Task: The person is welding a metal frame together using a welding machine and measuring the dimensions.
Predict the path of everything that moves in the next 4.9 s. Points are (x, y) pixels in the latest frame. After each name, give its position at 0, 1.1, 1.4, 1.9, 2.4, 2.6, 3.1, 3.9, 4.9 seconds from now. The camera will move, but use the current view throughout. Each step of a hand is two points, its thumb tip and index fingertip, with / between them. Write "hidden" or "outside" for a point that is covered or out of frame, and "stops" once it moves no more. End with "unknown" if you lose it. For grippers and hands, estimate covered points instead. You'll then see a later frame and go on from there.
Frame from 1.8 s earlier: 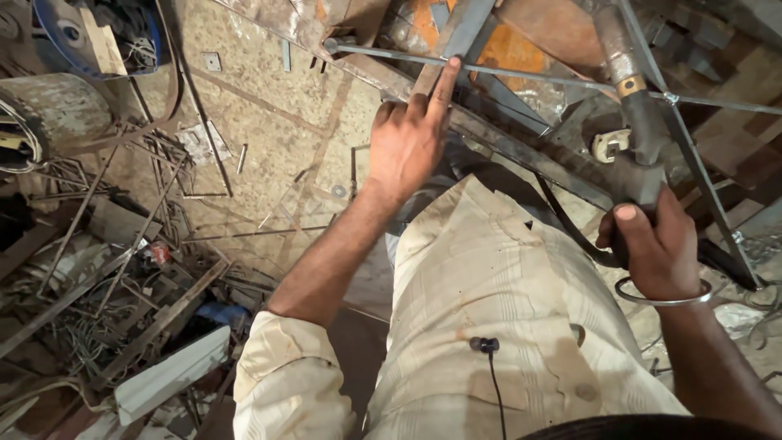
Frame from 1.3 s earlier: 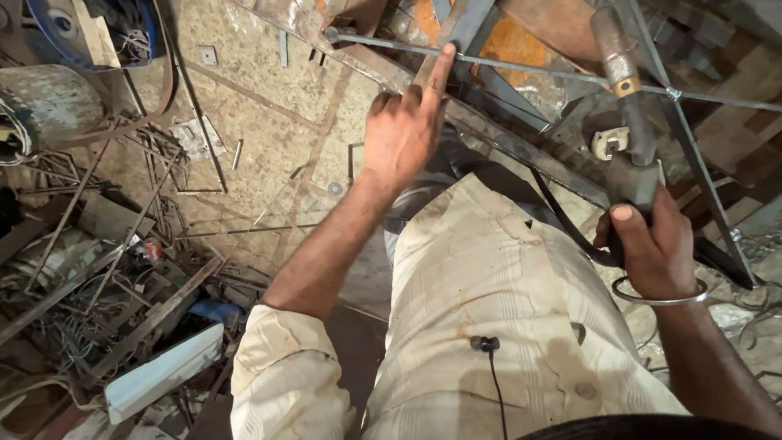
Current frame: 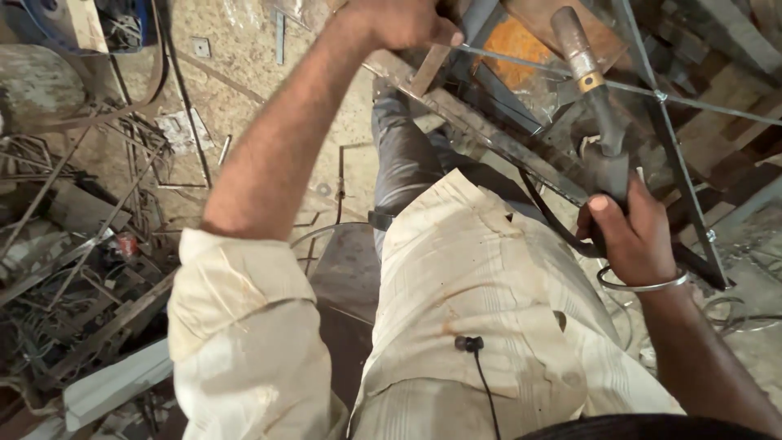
welding torch: (608, 137) (547, 143) (547, 144) (545, 148) (547, 165) (539, 177) (526, 165) (532, 180) (543, 186)
left hand: (463, 39)/(453, 24) (491, 84)/(486, 67) (493, 83)/(488, 68) (490, 85)/(482, 69) (500, 82)/(479, 66) (502, 82)/(485, 65) (501, 78)/(491, 70) (503, 81)/(497, 69) (506, 73)/(491, 58)
right hand: (595, 196)/(590, 194) (540, 184)/(546, 183) (547, 183)/(544, 192) (540, 189)/(537, 196) (537, 206)/(538, 197) (529, 217)/(536, 199) (515, 205)/(531, 182) (519, 219)/(531, 201) (532, 230)/(541, 217)

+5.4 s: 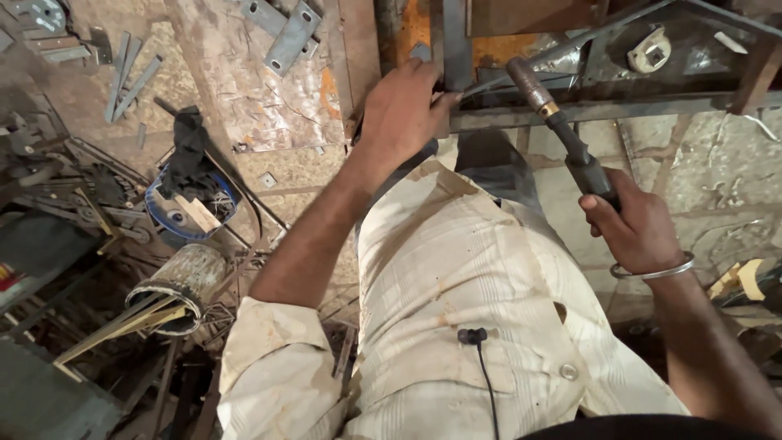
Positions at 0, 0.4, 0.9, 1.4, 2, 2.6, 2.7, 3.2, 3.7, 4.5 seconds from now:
welding torch: (574, 147) (573, 149) (565, 148) (566, 134) (544, 145) (541, 144) (539, 143) (539, 145) (589, 108) (623, 87)
left hand: (456, 98)/(439, 78) (440, 114)/(426, 86) (424, 117)/(414, 98) (434, 100)/(426, 97) (447, 76)/(433, 82) (453, 73)/(435, 85) (452, 74)/(437, 84) (451, 76)/(437, 82) (421, 84)/(398, 53) (349, 128)/(334, 80)
right hand: (583, 197)/(593, 187) (583, 197)/(592, 176) (581, 196)/(593, 173) (585, 188)/(596, 165) (564, 190)/(587, 181) (560, 187)/(587, 180) (557, 187)/(578, 170) (556, 187)/(576, 166) (595, 170)/(600, 158) (636, 146)/(639, 148)

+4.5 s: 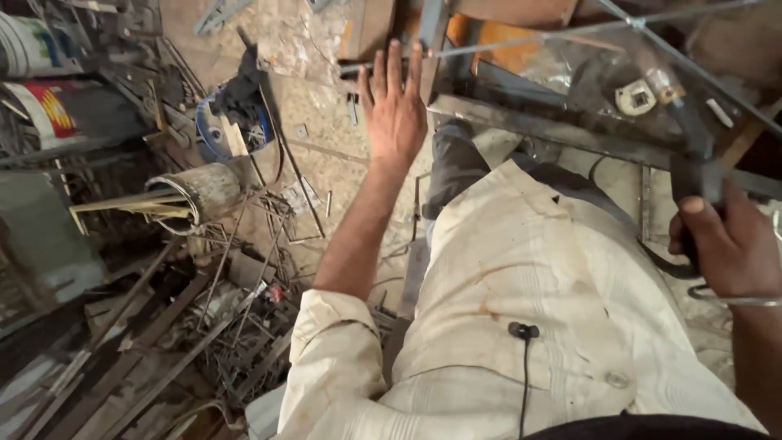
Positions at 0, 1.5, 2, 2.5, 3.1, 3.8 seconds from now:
tape measure: (634, 98) (634, 98) (634, 98) (536, 135) (404, 138) (298, 180)
left hand: (410, 95)/(416, 41) (431, 102)/(434, 60) (467, 162)/(452, 136) (440, 148)/(440, 123) (393, 146)/(374, 90) (297, 163)/(300, 166)

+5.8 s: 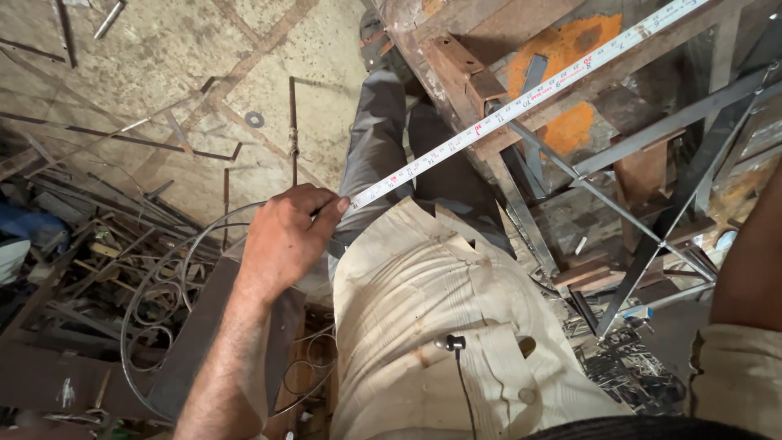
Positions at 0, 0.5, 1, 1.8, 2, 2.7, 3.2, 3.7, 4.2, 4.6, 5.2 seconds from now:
tape measure: (320, 211) (326, 214) (359, 228) (592, 375) (525, 364) (519, 372) (532, 368) (573, 391) (586, 392) (581, 387) (587, 391)
left hand: (343, 205)/(338, 204) (351, 209)/(344, 206) (382, 221)/(374, 212) outside outside outside outside outside outside outside outside

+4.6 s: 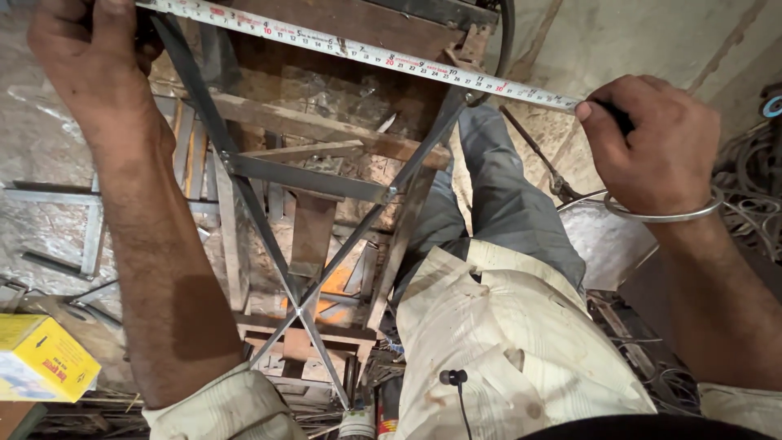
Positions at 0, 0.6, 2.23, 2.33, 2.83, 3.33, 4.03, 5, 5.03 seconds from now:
tape measure: (613, 117) (624, 103) hidden hidden hidden hidden hidden hidden hidden
left hand: outside/(129, 14) outside (357, 367)/(368, 351) (347, 372)/(359, 355) (347, 374)/(359, 360) (322, 412)/(326, 371) (317, 427)/(331, 363) (314, 430)/(328, 369) (314, 429)/(329, 369)
right hand: (581, 103)/(599, 107) (601, 93)/(612, 97) outside outside (325, 413)/(331, 370) (317, 428)/(327, 405) (334, 422)/(342, 403) stops

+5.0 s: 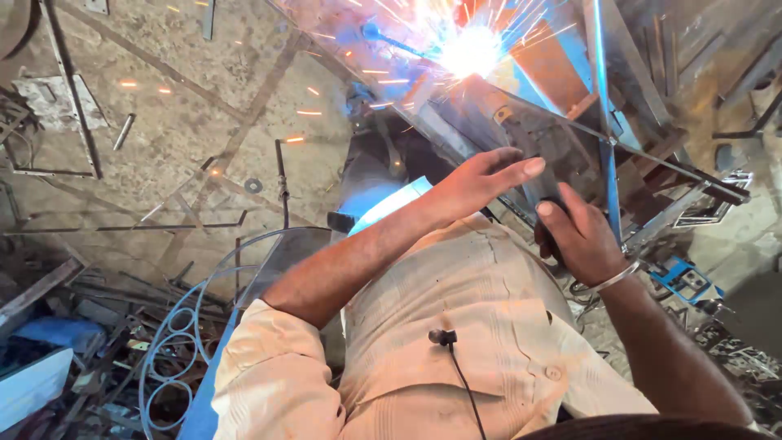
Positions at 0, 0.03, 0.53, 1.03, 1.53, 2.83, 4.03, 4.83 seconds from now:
left hand: (533, 166)/(521, 156) (532, 167)/(520, 157) (538, 170)/(539, 163) (535, 177)/(533, 169) (535, 177)/(529, 176) (536, 179)/(536, 177) (537, 180)/(533, 177) (542, 180)/(531, 182)

